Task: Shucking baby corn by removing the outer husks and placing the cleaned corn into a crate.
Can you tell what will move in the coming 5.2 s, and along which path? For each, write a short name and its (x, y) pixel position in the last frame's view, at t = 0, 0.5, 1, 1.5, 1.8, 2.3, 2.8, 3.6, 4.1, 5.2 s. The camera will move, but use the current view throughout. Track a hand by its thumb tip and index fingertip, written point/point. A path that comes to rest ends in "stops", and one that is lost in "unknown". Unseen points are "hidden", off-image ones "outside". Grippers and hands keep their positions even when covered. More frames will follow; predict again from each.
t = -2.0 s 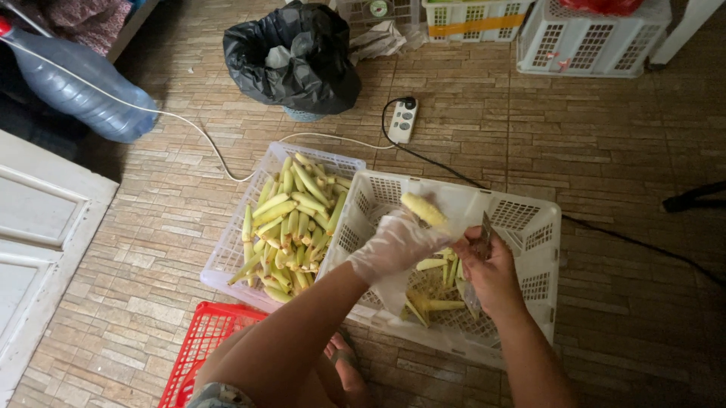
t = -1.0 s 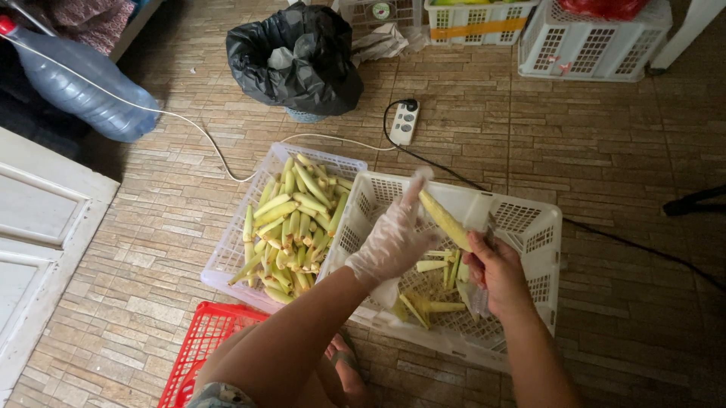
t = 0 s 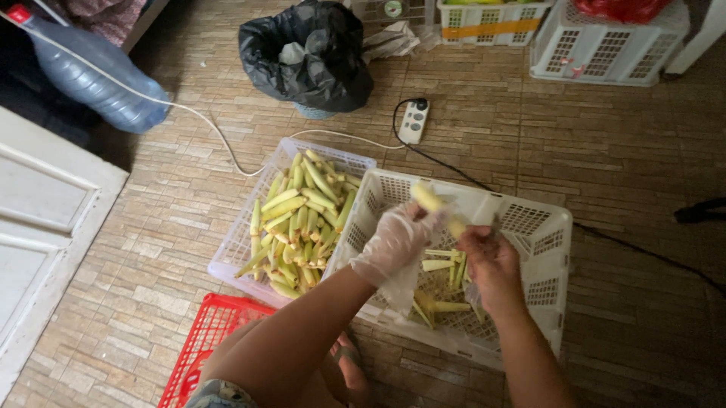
peeled baby corn: (438, 210) (383, 217) (205, 300) (261, 389) (261, 389) (261, 389) hidden hidden hidden hidden
baby corn with green husk: hidden hidden hidden hidden hidden (289, 250) (377, 253) (412, 262) (386, 252) (389, 252)
small knife with clear handle: (482, 266) hidden hidden hidden hidden hidden (448, 259) (465, 258) (428, 262) hidden
left hand: (457, 217)/(448, 214) (387, 196)/(386, 207) (210, 302)/(212, 293) (216, 311)/(218, 305) (272, 287)/(273, 288) (270, 249)/(273, 245) (346, 267)/(360, 252) (396, 283)/(405, 269) (378, 270)/(385, 238) (390, 281)/(385, 247)
right hand: (471, 233)/(471, 239) (458, 255)/(497, 243) (480, 298)/(488, 295) (475, 278)/(479, 276) (471, 282)/(472, 276) (421, 263)/(420, 253) (424, 247)/(426, 218) (436, 259)/(432, 241) (437, 265)/(432, 222) (446, 256)/(435, 220)

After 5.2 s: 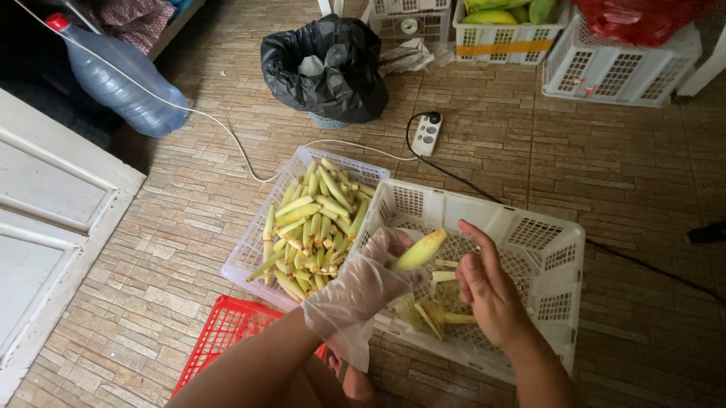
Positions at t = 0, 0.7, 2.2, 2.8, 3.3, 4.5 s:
baby corn with green husk: (416, 253) (413, 246) (420, 244) (433, 276) (426, 247) (418, 244)
small knife with clear handle: hidden (439, 273) (441, 269) hidden hidden (450, 317)
left hand: (418, 281)/(412, 248) (410, 271)/(407, 243) (418, 271)/(413, 241) (422, 279)/(433, 282) (419, 268)/(421, 249) (420, 263)/(427, 228)
right hand: (473, 258)/(460, 224) (446, 274)/(451, 227) (450, 269)/(456, 226) (453, 282)/(466, 231) (452, 272)/(454, 226) (448, 265)/(427, 247)

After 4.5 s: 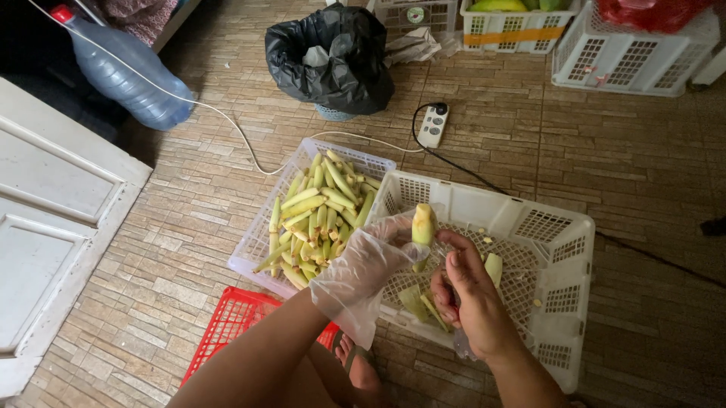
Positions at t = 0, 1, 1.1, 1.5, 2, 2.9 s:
baby corn with green husk: (422, 235) (422, 243) (419, 248) (426, 248) (433, 252) (419, 214)
small knife with clear handle: (455, 308) (452, 275) (453, 274) (466, 268) (470, 283) (482, 267)
loose green corn husk: hidden hidden hidden (436, 249) (448, 247) (452, 268)
left hand: (424, 255)/(431, 218) (429, 251)/(426, 242) (421, 235)/(414, 234) (410, 239)/(413, 227) (408, 248)/(420, 228) (395, 208)/(396, 211)
right hand: (453, 256)/(431, 238) (431, 271)/(435, 270) (430, 269)/(437, 274) (448, 257)/(450, 272) (464, 246)/(467, 268) (450, 267)/(467, 242)

